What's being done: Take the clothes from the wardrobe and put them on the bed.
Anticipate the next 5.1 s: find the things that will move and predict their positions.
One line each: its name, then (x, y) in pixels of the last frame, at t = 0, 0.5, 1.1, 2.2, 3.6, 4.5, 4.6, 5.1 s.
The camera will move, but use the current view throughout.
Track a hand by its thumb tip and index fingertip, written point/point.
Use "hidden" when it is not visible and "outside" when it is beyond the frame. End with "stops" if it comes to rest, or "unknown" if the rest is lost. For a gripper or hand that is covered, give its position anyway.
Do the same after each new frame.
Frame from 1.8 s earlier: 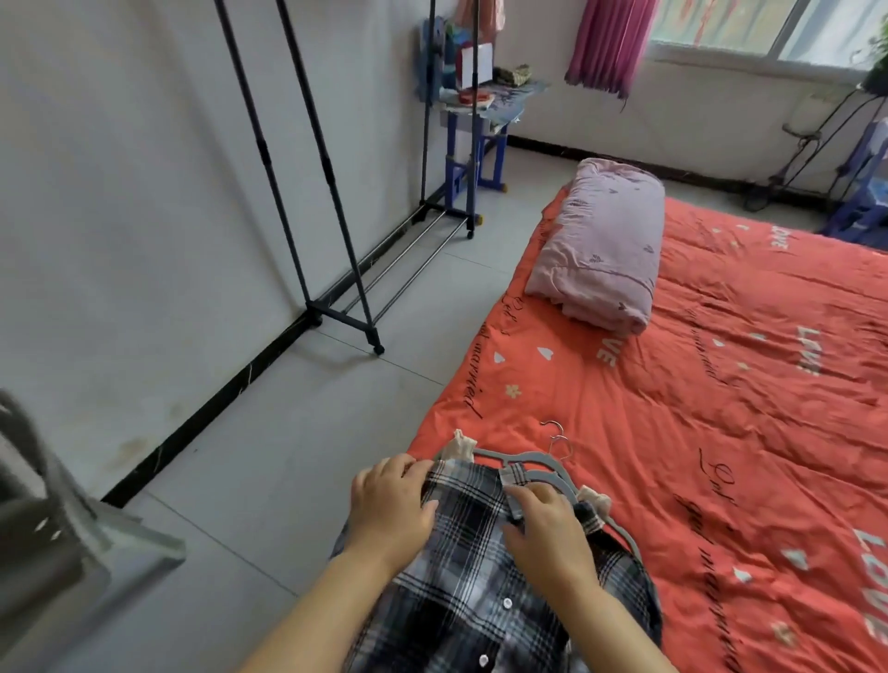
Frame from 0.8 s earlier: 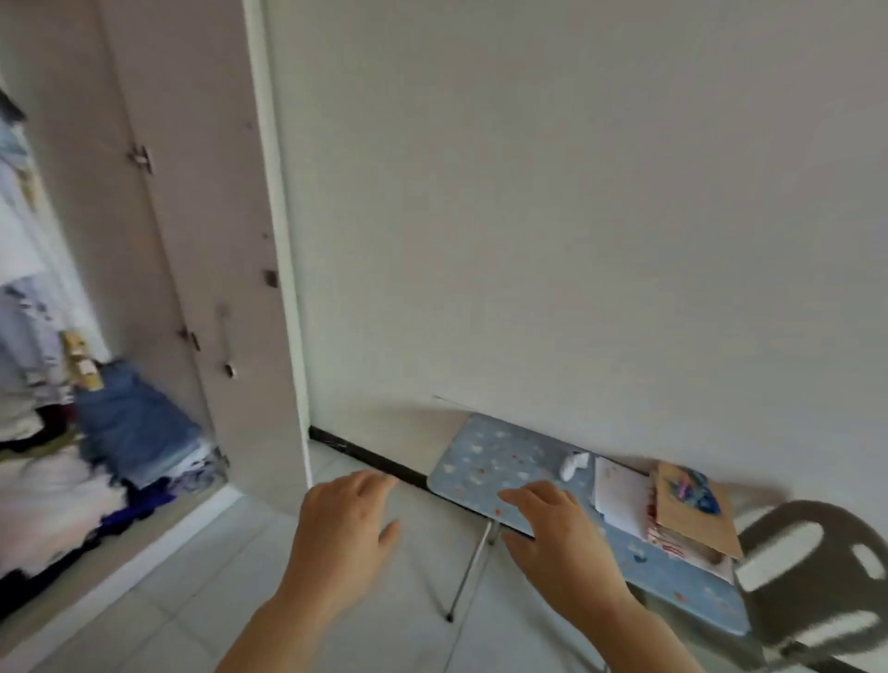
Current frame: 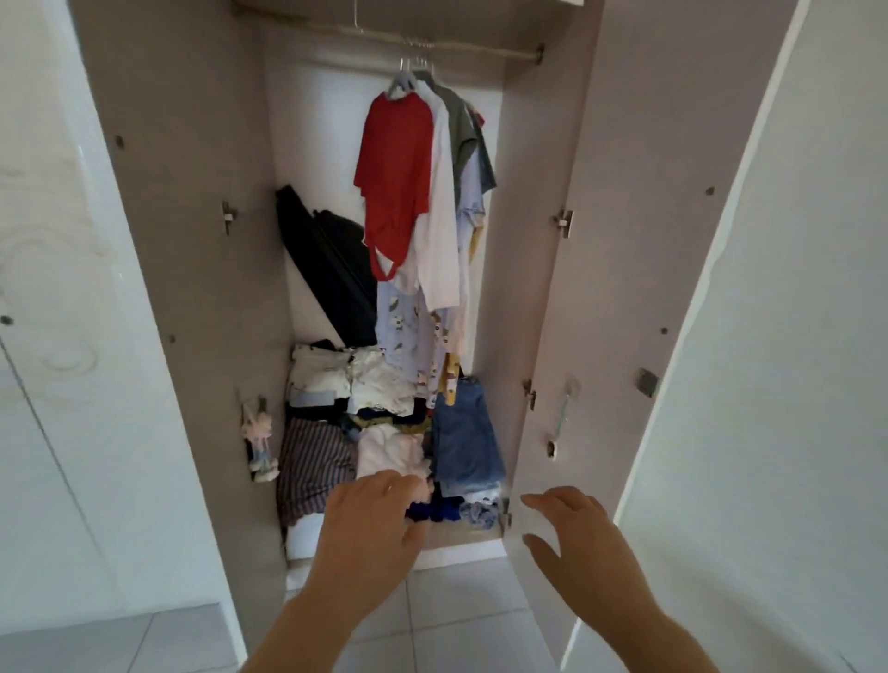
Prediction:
red top on a gray hanger: (397, 173) (397, 173) (397, 173) (404, 161) (404, 154) (408, 236) (408, 244) (449, 290)
left hand: (428, 507)/(429, 469) (396, 357)/(391, 335) (389, 264)/(382, 246) (374, 145)/(367, 128) (371, 111)/(366, 92) (385, 223)/(381, 215) (390, 230)/(387, 221) (447, 269)/(451, 257)
right hand: (518, 524)/(513, 481) (447, 364)/(444, 345) (409, 267)/(404, 253) (392, 108)/(383, 91) (410, 112)/(417, 83) (421, 228)/(433, 209) (430, 234)/(441, 217) (494, 281)/(511, 254)

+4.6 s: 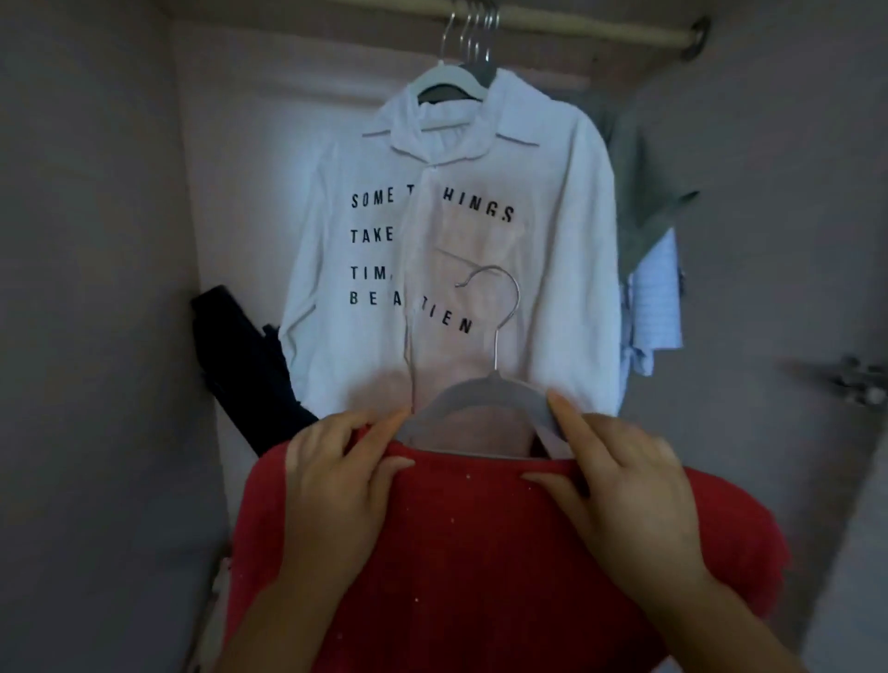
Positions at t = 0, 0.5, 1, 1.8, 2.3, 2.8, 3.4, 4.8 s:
left hand: (404, 447)/(396, 408) outside unknown

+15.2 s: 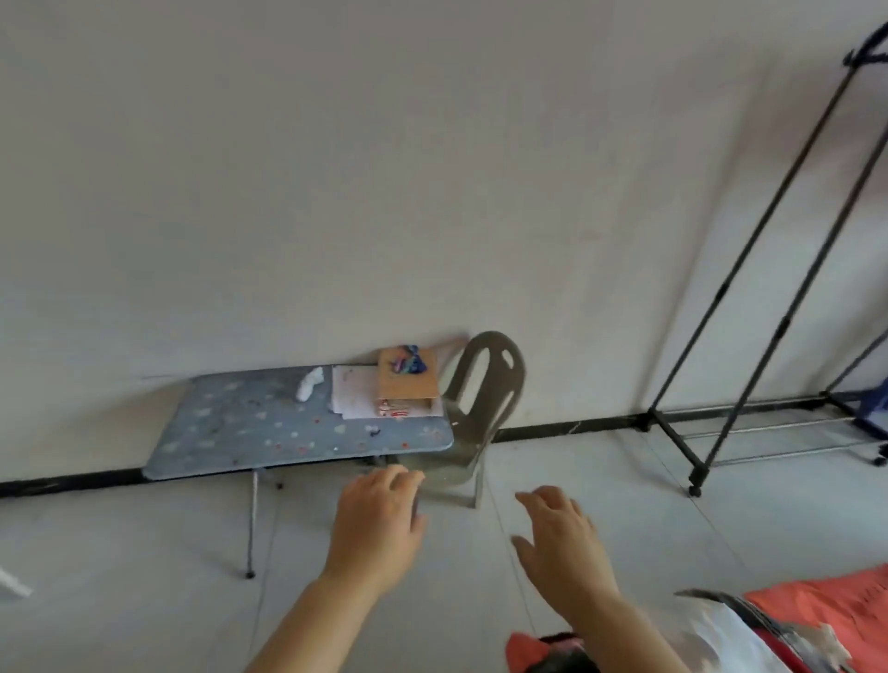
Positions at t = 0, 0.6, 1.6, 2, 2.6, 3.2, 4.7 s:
left hand: (426, 517)/(423, 474) outside unknown
right hand: (506, 525)/(510, 480) outside outside unknown

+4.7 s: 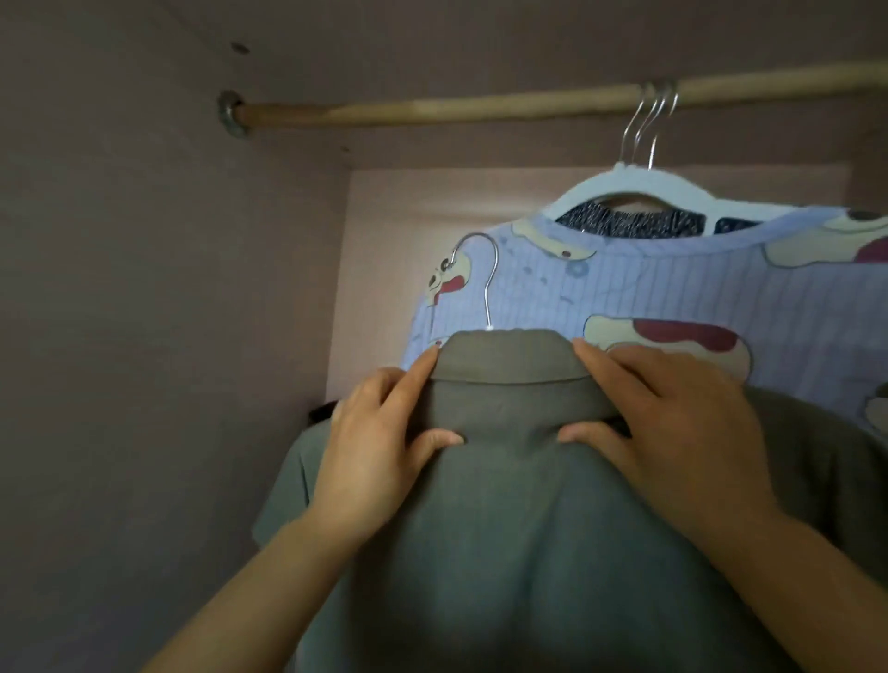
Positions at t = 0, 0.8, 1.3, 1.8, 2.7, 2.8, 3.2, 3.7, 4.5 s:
olive green shirt on a hanger: (520, 534) outside hidden hidden hidden hidden hidden hidden hidden
left hand: (467, 431)/(431, 348) outside unknown
right hand: (557, 419)/(591, 343) outside unknown

